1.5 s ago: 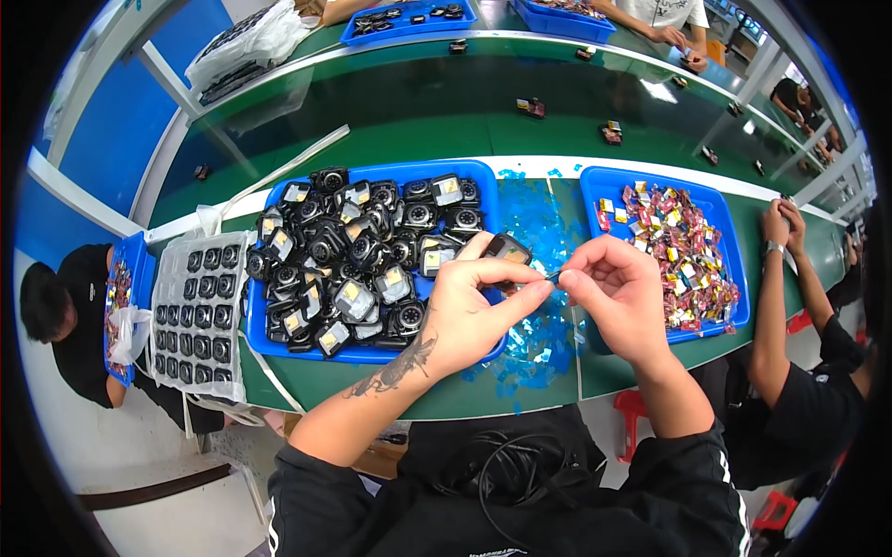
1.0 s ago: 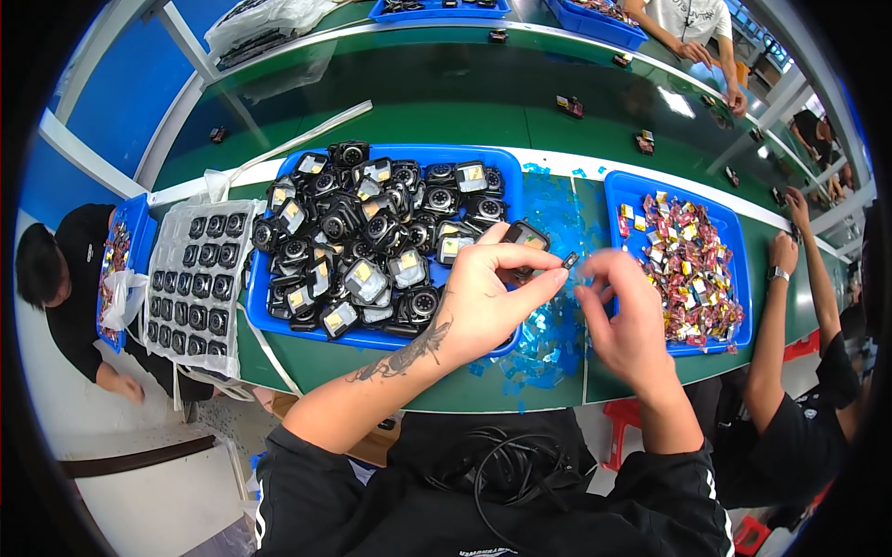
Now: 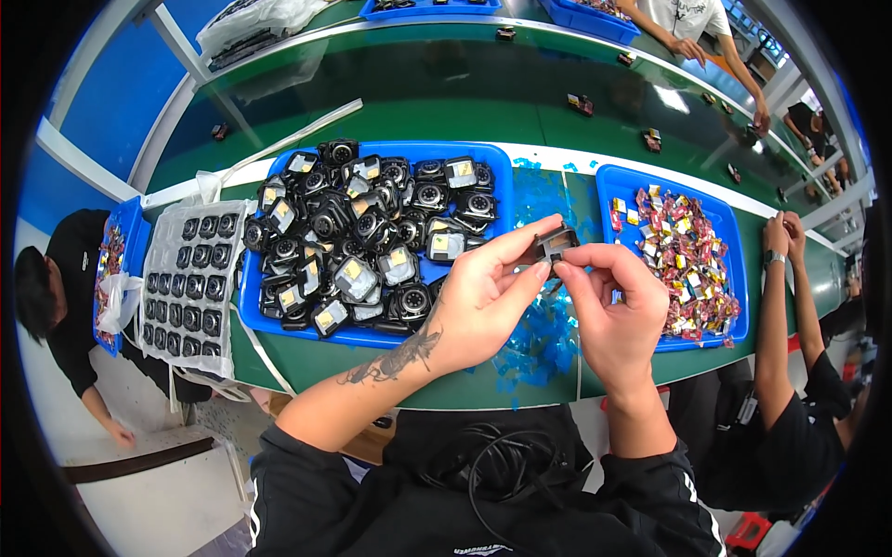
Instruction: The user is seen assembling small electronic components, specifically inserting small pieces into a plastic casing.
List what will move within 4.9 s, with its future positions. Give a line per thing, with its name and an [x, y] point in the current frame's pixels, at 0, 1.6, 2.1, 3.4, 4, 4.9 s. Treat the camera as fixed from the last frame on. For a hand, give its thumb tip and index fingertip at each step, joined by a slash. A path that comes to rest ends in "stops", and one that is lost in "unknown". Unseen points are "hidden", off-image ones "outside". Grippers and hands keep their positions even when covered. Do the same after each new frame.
black plastic casing: [556, 245] [561, 259] [554, 276] [555, 103] [572, 109] [619, 127]
red circuit board with battery: [556, 265] [566, 303] [567, 305] [561, 118] [578, 121] [624, 131]
left hand: [545, 269]/[554, 223] [535, 291]/[566, 272] [544, 303]/[551, 292] [449, 243]/[456, 225] [483, 227]/[478, 213] [499, 232]/[500, 194]
right hand: [565, 270]/[573, 259] [574, 303]/[577, 288] [567, 299]/[575, 285] [560, 117]/[572, 99] [557, 110]/[556, 114] [626, 234]/[630, 225]

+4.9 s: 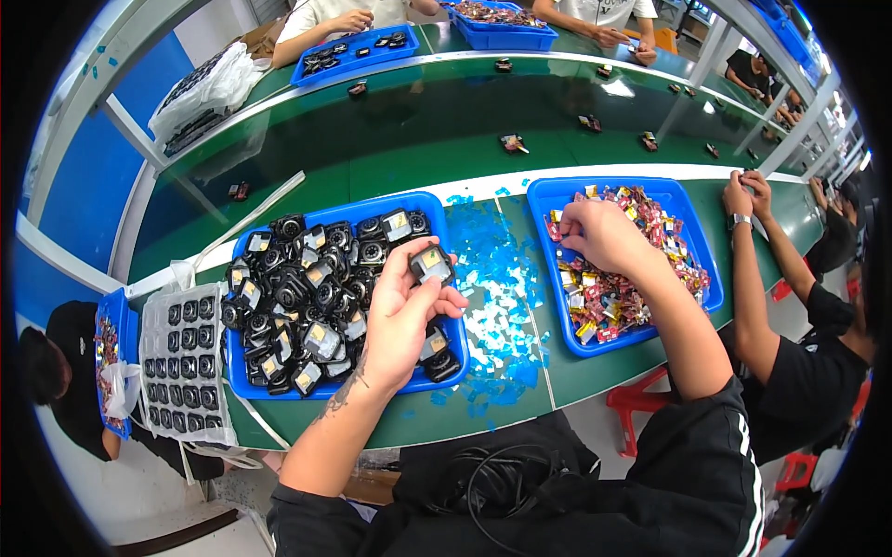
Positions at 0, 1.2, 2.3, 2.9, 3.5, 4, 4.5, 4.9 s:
black plastic casing: [431, 263] [471, 288] [471, 280] [495, 281] [498, 286] [479, 272] [486, 301] [491, 307]
red circuit board with battery: hidden [515, 305] [525, 292] [494, 304] [495, 323] [525, 321] [509, 333] [517, 304]
left hand: [436, 275]/[432, 239] [501, 322]/[498, 320] [482, 299]/[491, 259] [483, 313]/[490, 254] [480, 314]/[492, 254] [482, 317]/[505, 293] [488, 322]/[499, 304] [505, 329]/[508, 323]
right hand: [573, 241]/[574, 232] [520, 303]/[526, 299] [542, 306]/[546, 287] [496, 302]/[498, 291] [499, 299]/[520, 273] [508, 317]/[516, 303] [519, 318]/[519, 312] [521, 324]/[527, 310]

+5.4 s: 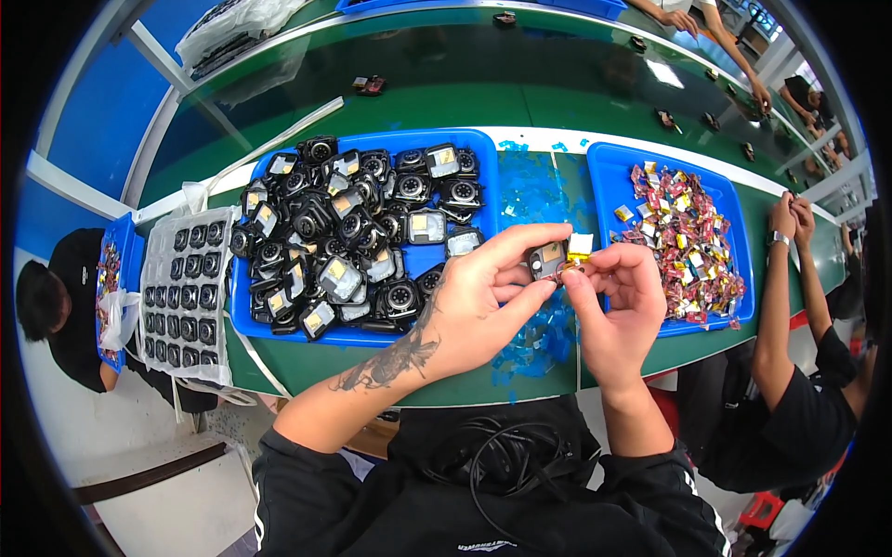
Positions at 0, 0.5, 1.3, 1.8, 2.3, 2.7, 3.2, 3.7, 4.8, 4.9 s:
black plastic casing: [546, 259] [544, 253] [564, 98] stops
red circuit board with battery: [576, 256] [575, 260] [571, 97] stops
black plastic casing: hidden hidden hidden hidden [533, 273] [516, 251] [511, 227] [528, 262] [540, 237] [544, 239]
red circuit board with battery: hidden hidden hidden hidden hidden hidden [595, 269] [571, 308] [544, 281] [546, 282]
left hand: [549, 289]/[562, 241] [537, 276]/[532, 216] [436, 247]/[436, 215] [435, 232]/[433, 225] [531, 269]/[538, 220] [506, 237]/[529, 235] [544, 293]/[559, 248] [559, 316]/[556, 311] [533, 270]/[543, 215] [533, 270]/[544, 217]
right hand: [564, 277]/[590, 259] [552, 273]/[575, 226] [546, 104]/[559, 91] [545, 316]/[542, 307] [556, 271]/[541, 256] [653, 254]/[664, 245] [625, 284]/[635, 277] [580, 297]/[574, 298] [551, 261]/[551, 243] [551, 262]/[553, 245]

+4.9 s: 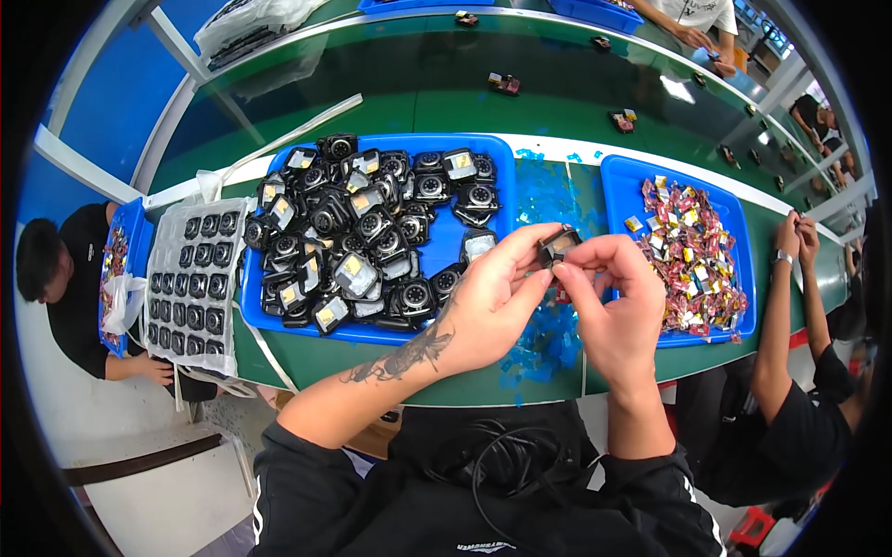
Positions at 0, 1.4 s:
left hand: [548, 277]/[560, 226] [546, 284]/[581, 258]
right hand: [565, 269]/[568, 253] [583, 294]/[589, 284]

